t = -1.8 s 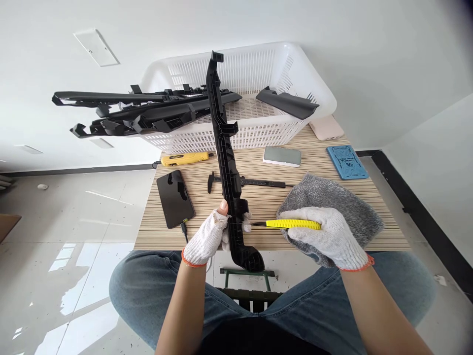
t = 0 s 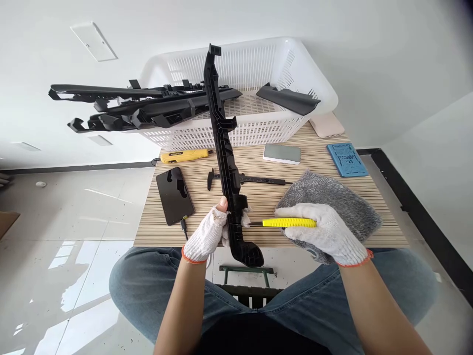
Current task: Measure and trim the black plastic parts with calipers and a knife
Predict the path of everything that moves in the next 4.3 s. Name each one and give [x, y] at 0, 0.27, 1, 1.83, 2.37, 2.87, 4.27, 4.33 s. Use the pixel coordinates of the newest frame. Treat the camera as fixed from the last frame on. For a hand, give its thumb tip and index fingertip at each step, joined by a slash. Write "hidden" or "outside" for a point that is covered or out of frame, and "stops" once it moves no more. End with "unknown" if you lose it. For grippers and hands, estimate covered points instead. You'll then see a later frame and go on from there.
long black plastic part: [227, 164] [226, 162] hidden [220, 183] [224, 189] [228, 199] [233, 194] [233, 194]
yellow utility knife: [283, 223] [283, 220] [283, 218] [293, 201] [290, 205] [289, 214] [293, 223] [285, 227]
right hand: [281, 223]/[275, 212] [281, 224]/[274, 212] [283, 225]/[276, 213] [301, 206]/[293, 208] [293, 212]/[285, 203] [295, 220]/[289, 205] [293, 224]/[289, 217] [291, 227]/[287, 218]

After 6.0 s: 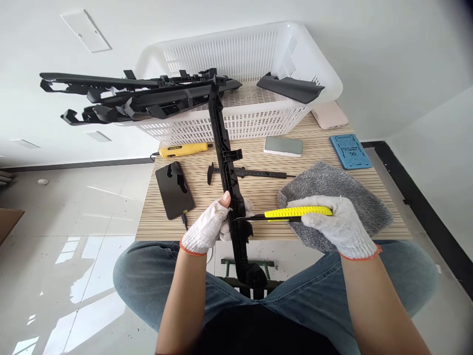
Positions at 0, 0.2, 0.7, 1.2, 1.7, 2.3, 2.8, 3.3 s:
long black plastic part: hidden [231, 188] [228, 187] [226, 186] [226, 186] [225, 187] stops
right hand: [291, 216]/[290, 211] [293, 212]/[292, 209] [292, 217]/[291, 210] [298, 220]/[292, 209] [298, 223]/[290, 209] [291, 231]/[291, 210] [292, 225]/[297, 212] [291, 227]/[297, 216]

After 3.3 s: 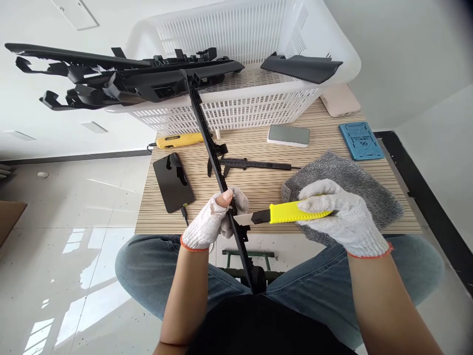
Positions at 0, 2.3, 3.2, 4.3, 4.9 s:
long black plastic part: [221, 181] [236, 199] [244, 199] [233, 191] [238, 208]
yellow utility knife: [288, 212] [323, 162] [329, 159] [315, 157] [299, 183]
left hand: [231, 188]/[242, 210] [241, 179]/[240, 186] [239, 181]/[239, 194] [230, 173]/[235, 184] [247, 195]/[240, 186]
right hand: [295, 221]/[301, 210] [298, 186]/[318, 177] [301, 174]/[317, 172] [304, 172]/[308, 176] [303, 190]/[312, 190]

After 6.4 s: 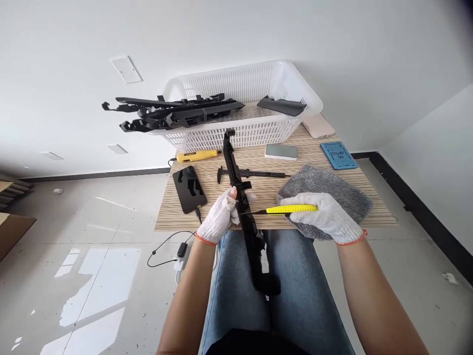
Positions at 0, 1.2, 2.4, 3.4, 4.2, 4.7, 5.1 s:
long black plastic part: [244, 211] [245, 213] [243, 229] [248, 224] stops
yellow utility knife: [283, 209] [289, 208] [277, 209] [281, 208] [285, 200] [287, 199] [280, 209]
left hand: [241, 184]/[253, 200] [237, 183]/[249, 188] [236, 185]/[245, 191] [239, 182]/[247, 187] stops

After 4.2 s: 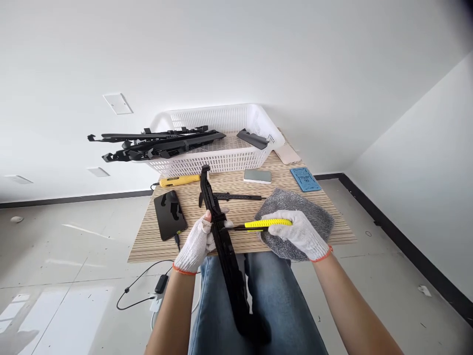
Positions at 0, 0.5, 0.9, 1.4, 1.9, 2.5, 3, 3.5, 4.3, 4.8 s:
yellow utility knife: [261, 224] [262, 222] [257, 232] [259, 227] [260, 229] [262, 229] [263, 229] [265, 228] [265, 236] [266, 233]

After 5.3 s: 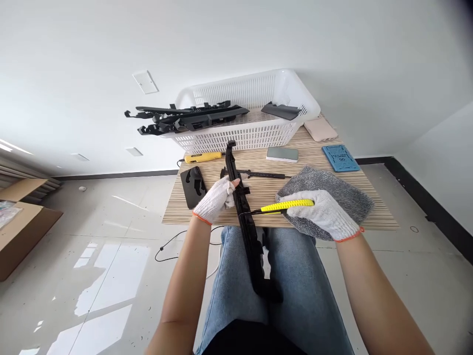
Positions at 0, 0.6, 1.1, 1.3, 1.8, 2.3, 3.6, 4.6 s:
long black plastic part: [246, 220] [249, 226] [255, 241] [254, 239] [253, 239] [253, 232] [252, 219] [252, 221]
yellow utility knife: [281, 206] [278, 206] [284, 197] [286, 190] [285, 191] [288, 192] [287, 194] [287, 198]
left hand: [246, 179]/[241, 182] [245, 172]/[247, 160] [252, 172]/[255, 178] [242, 172]/[250, 183] [258, 219]/[239, 192] [249, 212]/[248, 197] [251, 204]/[255, 214] [252, 212]/[254, 221]
right hand: [282, 211]/[279, 203] [281, 212]/[277, 203] [288, 201]/[284, 198] [289, 193]/[288, 191] [290, 194]/[290, 193] [291, 195]/[290, 192] [291, 194]/[287, 193] [294, 197]/[288, 198]

